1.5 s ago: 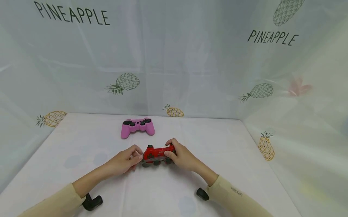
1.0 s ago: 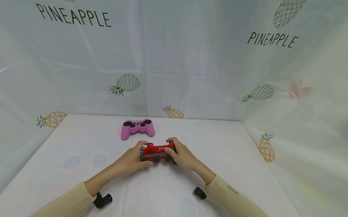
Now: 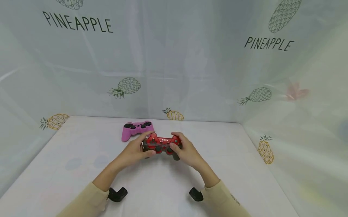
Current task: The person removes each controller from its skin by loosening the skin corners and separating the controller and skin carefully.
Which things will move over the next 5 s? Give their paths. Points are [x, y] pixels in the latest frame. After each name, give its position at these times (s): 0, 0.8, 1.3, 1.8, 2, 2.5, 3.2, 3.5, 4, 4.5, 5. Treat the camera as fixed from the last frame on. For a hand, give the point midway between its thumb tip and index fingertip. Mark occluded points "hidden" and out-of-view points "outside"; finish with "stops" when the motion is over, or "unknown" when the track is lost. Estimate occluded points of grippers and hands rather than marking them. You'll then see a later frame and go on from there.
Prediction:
red game controller: [163, 144] [160, 148] [157, 151] [156, 152] [155, 152] [153, 151] [152, 149] [152, 150] [152, 149] [152, 151] [152, 152]
gray silicone controller skin: [162, 148] [160, 152] [156, 155] [155, 157] [154, 157] [152, 157] [152, 156] [152, 156] [151, 155] [150, 157] [150, 159]
left hand: [154, 143] [152, 148] [148, 152] [149, 154] [148, 155] [145, 154] [144, 151] [144, 150] [143, 150] [145, 152] [147, 155]
right hand: [170, 140] [168, 146] [164, 154] [164, 155] [164, 154] [164, 158] [163, 159] [162, 159] [160, 156] [155, 158] [156, 159]

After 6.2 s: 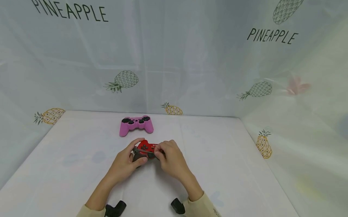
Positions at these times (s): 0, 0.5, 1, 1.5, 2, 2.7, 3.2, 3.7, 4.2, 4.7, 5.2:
red game controller: [152, 149] [151, 148] [151, 147] [150, 148] [151, 148] [150, 147] [152, 145] [150, 143] [153, 138] [153, 137] [157, 141]
gray silicone controller skin: [148, 155] [148, 155] [148, 155] [147, 155] [148, 154] [146, 155] [148, 153] [150, 150] [153, 144] [153, 144] [157, 145]
left hand: [146, 151] [145, 150] [145, 150] [146, 151] [146, 150] [145, 150] [144, 148] [141, 145] [140, 139] [138, 142] [142, 150]
right hand: [155, 156] [155, 157] [155, 160] [154, 154] [153, 157] [151, 157] [153, 157] [154, 151] [165, 144] [168, 147] [172, 149]

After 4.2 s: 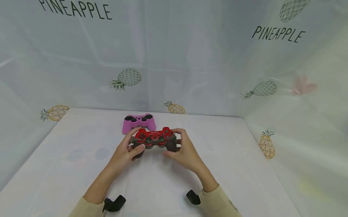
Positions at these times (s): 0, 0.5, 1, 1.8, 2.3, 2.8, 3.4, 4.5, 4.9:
red game controller: [155, 137] [155, 136] [160, 139] [160, 147] [160, 150] [160, 149] [160, 145] stops
gray silicone controller skin: [155, 143] [155, 142] [159, 143] [160, 150] [160, 152] [160, 150] [159, 149] stops
left hand: [142, 138] [140, 140] [145, 148] [144, 158] [144, 162] [145, 160] [143, 156] stops
right hand: [168, 143] [170, 145] [174, 148] [175, 159] [174, 161] [174, 160] [173, 157] stops

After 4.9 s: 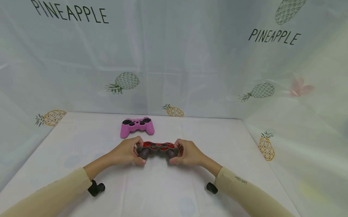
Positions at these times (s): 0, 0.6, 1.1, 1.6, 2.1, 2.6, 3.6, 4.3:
red game controller: [159, 146] [158, 145] [158, 144] [158, 144] [158, 144] [159, 143] [158, 141] [158, 139]
gray silicone controller skin: [158, 150] [158, 150] [157, 148] [157, 148] [158, 149] [158, 149] [158, 146] [158, 143]
left hand: [142, 158] [142, 157] [142, 156] [142, 155] [142, 157] [144, 156] [143, 154] [145, 149]
right hand: [173, 158] [174, 158] [173, 155] [173, 155] [173, 156] [174, 156] [172, 153] [173, 149]

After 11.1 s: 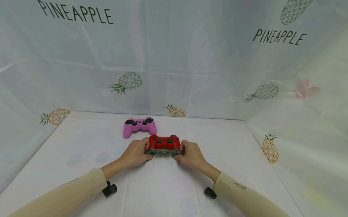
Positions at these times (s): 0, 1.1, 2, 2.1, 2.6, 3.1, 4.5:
gray silicone controller skin: [164, 152] [164, 152] [165, 156] [165, 156] [164, 159] [163, 162] [166, 169]
left hand: [149, 156] [150, 156] [150, 159] [150, 160] [148, 163] [147, 167] [154, 174]
right hand: [179, 156] [180, 155] [182, 158] [182, 158] [180, 163] [179, 166] [178, 170]

